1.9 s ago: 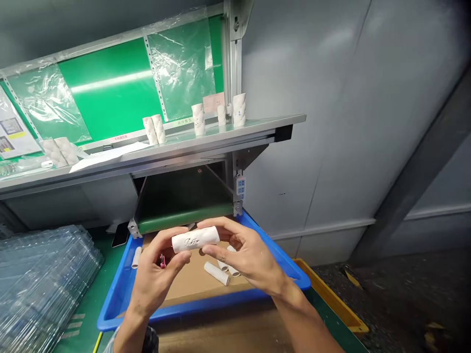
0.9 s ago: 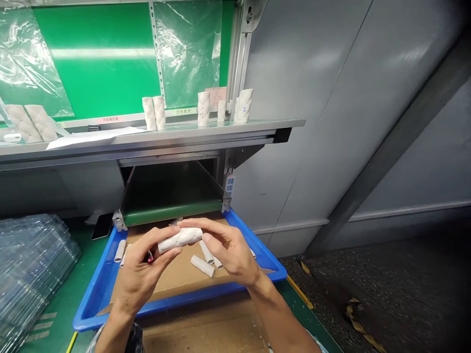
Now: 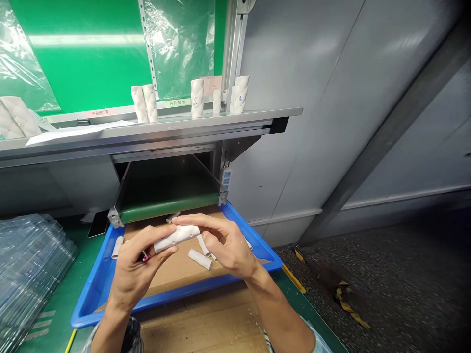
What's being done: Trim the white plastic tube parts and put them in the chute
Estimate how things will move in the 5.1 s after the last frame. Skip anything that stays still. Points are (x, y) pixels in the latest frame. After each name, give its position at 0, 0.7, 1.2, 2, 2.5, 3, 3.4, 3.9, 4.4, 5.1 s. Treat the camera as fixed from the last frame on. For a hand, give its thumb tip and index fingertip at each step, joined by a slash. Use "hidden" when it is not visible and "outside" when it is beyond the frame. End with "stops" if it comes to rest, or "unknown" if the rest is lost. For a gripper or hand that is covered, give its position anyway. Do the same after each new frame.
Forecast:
pink-handled trimming knife: (145, 258) (144, 255) (129, 263) (104, 277) (103, 277) (143, 253) (140, 263) (151, 264) (157, 248) (137, 265)
left hand: (173, 245)/(174, 228) (173, 244)/(173, 227) (152, 233)/(159, 222) (173, 243)/(168, 227) (174, 247)/(168, 230) (161, 234)/(173, 229) (167, 250)/(169, 230) (175, 248)/(173, 234) (170, 247)/(163, 256) (177, 251)/(163, 262)
right hand: (196, 234)/(174, 223) (194, 233)/(174, 223) (188, 234)/(180, 222) (187, 238)/(175, 231) (187, 240)/(176, 232) (185, 241)/(175, 232) (184, 252)/(183, 216) (175, 251)/(171, 233) (181, 246)/(166, 231) (181, 250)/(164, 234)

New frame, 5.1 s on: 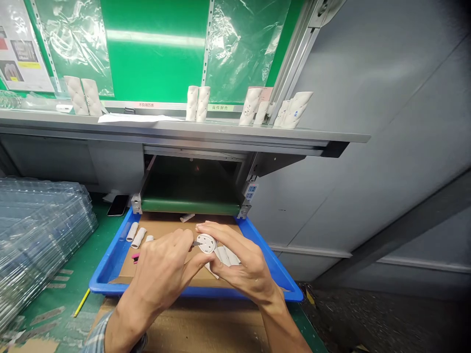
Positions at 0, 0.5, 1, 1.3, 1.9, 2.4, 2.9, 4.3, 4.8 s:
pink-handled trimming knife: (166, 251) (167, 249) (164, 251) (165, 252) (167, 255) (183, 255) (184, 264) (138, 256) (138, 255)
left hand: (209, 249)/(188, 255) (206, 245)/(191, 254) (207, 248)/(187, 253) (207, 248)/(189, 255) (209, 249)/(191, 259) (209, 249)/(208, 234) (207, 250)/(205, 247) (197, 243)/(210, 224) (195, 243)/(209, 225)
right hand: (208, 250)/(199, 229) (210, 247)/(198, 229) (207, 246)/(201, 230) (207, 243)/(207, 233) (209, 242)/(212, 238) (205, 251)/(204, 235) (203, 248)/(206, 227) stops

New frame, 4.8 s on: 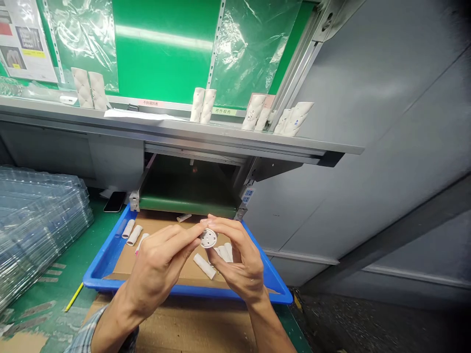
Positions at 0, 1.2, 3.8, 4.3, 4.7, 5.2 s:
white plastic tube: (205, 266) (205, 266) (205, 266) (192, 252) (200, 227) (207, 258)
pink-handled trimming knife: (138, 250) hidden (156, 243) (155, 242) (164, 248) (174, 250)
left hand: (194, 241)/(209, 224) (190, 237)/(205, 221) (177, 230)/(171, 233) (166, 232)/(173, 227) (183, 234)/(188, 220) (195, 249)/(203, 229)
right hand: (207, 242)/(208, 227) (208, 242)/(211, 226) (371, 343)/(352, 318) (190, 253)/(188, 246) (208, 231)/(206, 216) (203, 245)/(187, 213)

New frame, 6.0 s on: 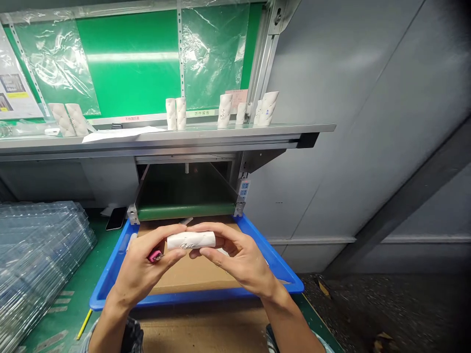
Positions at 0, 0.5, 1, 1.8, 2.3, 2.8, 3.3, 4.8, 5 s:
white plastic tube: (191, 240) (192, 240) (191, 238) (191, 240) (190, 239) (182, 241) (172, 253) (165, 255) (161, 257)
pink-handled trimming knife: (155, 256) (160, 258) (156, 257) (159, 256) (159, 241) (157, 249) (154, 259) stops
left hand: (183, 248)/(183, 230) (185, 246)/(187, 228) (183, 246)/(184, 228) (183, 246)/(184, 233) (176, 235)/(172, 223) (176, 240)/(176, 252) (197, 254)/(174, 260) (195, 249)/(175, 262) (195, 249)/(176, 263)
right hand: (199, 250)/(190, 230) (203, 245)/(193, 228) (198, 245)/(193, 225) (194, 249)/(190, 228) (193, 246)/(190, 229) (195, 245)/(185, 229) (196, 256)/(181, 243) (194, 250)/(188, 234) (193, 248)/(190, 235)

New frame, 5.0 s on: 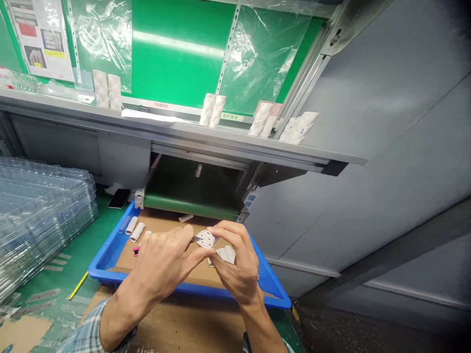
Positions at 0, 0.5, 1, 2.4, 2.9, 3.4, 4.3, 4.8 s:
white plastic tube: (206, 239) (210, 241) (207, 238) (209, 234) (210, 234) (206, 226) (206, 236) (207, 236)
pink-handled trimming knife: (168, 244) (173, 250) (187, 250) hidden hidden (185, 259) (168, 239) (168, 241)
left hand: (209, 242)/(184, 251) (211, 244)/(190, 255) (207, 243)/(190, 255) (194, 238)/(207, 224) (190, 233)/(203, 221) (212, 255)/(223, 249) (214, 245)/(187, 243) (210, 242)/(185, 246)
right hand: (207, 241)/(208, 228) (212, 245)/(217, 233) (206, 242)/(214, 227) (209, 238)/(207, 221) (206, 237)/(209, 217) (225, 231)/(208, 206) (201, 244)/(199, 221) (202, 242)/(202, 221)

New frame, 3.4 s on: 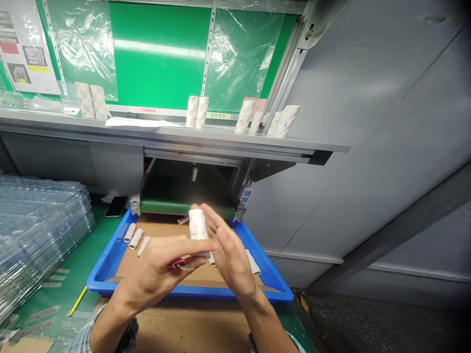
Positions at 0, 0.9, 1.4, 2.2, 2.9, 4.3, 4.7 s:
white plastic tube: (198, 227) (199, 237) (200, 238) (199, 236) (199, 251) hidden hidden
pink-handled trimming knife: (179, 264) (161, 245) (161, 247) (180, 254) (176, 266) hidden hidden
left hand: (204, 256)/(216, 250) (206, 246)/(181, 246) (202, 243)/(180, 250) (199, 243)/(202, 231) (201, 253)/(199, 239) unknown
right hand: (216, 232)/(199, 207) (194, 246)/(191, 223) (196, 244)/(193, 224) (208, 223)/(191, 216) (216, 221)/(207, 218) unknown

